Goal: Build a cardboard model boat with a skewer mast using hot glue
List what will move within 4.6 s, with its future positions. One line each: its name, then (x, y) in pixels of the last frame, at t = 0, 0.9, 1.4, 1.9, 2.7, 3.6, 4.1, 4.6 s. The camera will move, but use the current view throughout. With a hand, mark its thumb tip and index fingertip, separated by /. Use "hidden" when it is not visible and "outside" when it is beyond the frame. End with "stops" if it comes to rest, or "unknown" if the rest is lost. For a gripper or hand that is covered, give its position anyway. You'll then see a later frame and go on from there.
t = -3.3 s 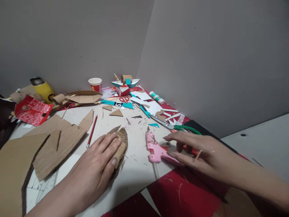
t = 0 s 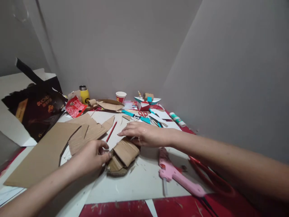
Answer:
brown cardboard model boat: (124, 156) (125, 158) (125, 145) (151, 193) outside (152, 212) outside outside
left hand: (111, 153)/(111, 155) (113, 156)/(119, 158) (117, 145)/(120, 139) (118, 153)/(116, 142) (131, 168)/(130, 162) (129, 182)/(142, 176) (132, 190)/(149, 189) (132, 190)/(146, 187)
right hand: (132, 141)/(118, 137) (129, 141)/(124, 146) (145, 128)/(139, 127) (152, 153)/(153, 163) (150, 177)/(139, 176) (147, 185)/(133, 181) (154, 197)/(142, 183) (148, 188)/(141, 187)

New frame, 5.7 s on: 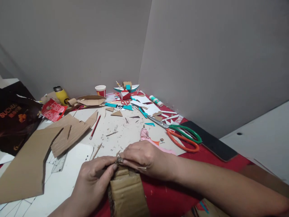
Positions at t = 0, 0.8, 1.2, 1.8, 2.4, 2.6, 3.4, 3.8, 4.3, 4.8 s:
brown cardboard model boat: (127, 193) (125, 200) (126, 202) (118, 138) (111, 143) (104, 145) (106, 142) (103, 142) (92, 135) (104, 143)
left hand: (115, 166)/(120, 163) (115, 166)/(121, 170) (116, 169)/(122, 171) (97, 145)/(101, 136) (106, 151)/(103, 140) (97, 146)/(96, 140) (93, 139)/(88, 136) (90, 138)/(88, 135) (85, 135)/(78, 129) (91, 139)/(89, 133)
right hand: (121, 163)/(123, 164) (122, 169)/(126, 168) (122, 170)/(118, 164) (133, 121)/(138, 127) (133, 124)/(136, 130) (128, 132)/(132, 137) (128, 132)/(135, 137) (122, 137)/(129, 138) (144, 111)/(147, 119) (123, 141)/(120, 133)

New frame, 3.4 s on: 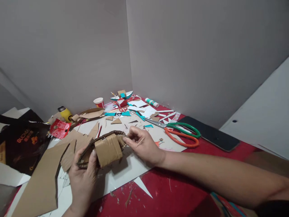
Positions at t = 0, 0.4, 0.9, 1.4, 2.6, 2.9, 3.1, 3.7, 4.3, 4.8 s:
brown cardboard model boat: (105, 150) (103, 151) (94, 146) (104, 152) (102, 143) (107, 133) (110, 133) stops
left hand: (95, 150)/(91, 147) (93, 149)/(91, 146) (88, 147)/(83, 142) (94, 149)/(92, 145) (93, 148)/(90, 148) (100, 141)/(102, 140) (105, 149)/(108, 151) (116, 167)/(115, 164) (116, 158)/(114, 156) (116, 154)/(114, 155)
right hand: (125, 139)/(131, 142) (121, 144)/(127, 144) (133, 118)/(138, 124) (122, 147)/(119, 140) (132, 119)/(130, 113) (129, 123)/(126, 122) (127, 132)/(124, 131) (138, 207)/(107, 160) outside/(107, 166) outside/(105, 174)

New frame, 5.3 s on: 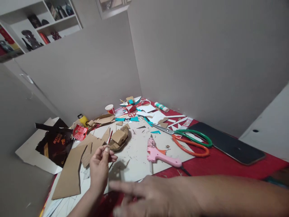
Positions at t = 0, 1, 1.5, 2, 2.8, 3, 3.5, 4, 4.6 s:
right hand: outside/(114, 201) (134, 137)/(134, 136) (134, 137)/(130, 138) (132, 136)/(127, 134) (132, 140)/(123, 140) (131, 144)/(121, 141) (130, 165)/(119, 147) (132, 173)/(118, 156) (131, 153)/(131, 151)

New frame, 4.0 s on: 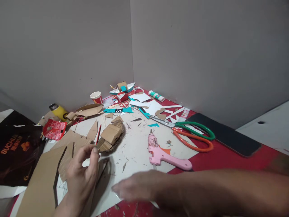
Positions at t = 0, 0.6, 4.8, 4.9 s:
left hand: (96, 151)/(96, 151) (124, 189)/(132, 199) (120, 165)/(123, 171) (119, 165)/(122, 172)
right hand: (147, 214)/(118, 184) (138, 170)/(137, 166) (137, 200)/(117, 183) (138, 206)/(116, 184)

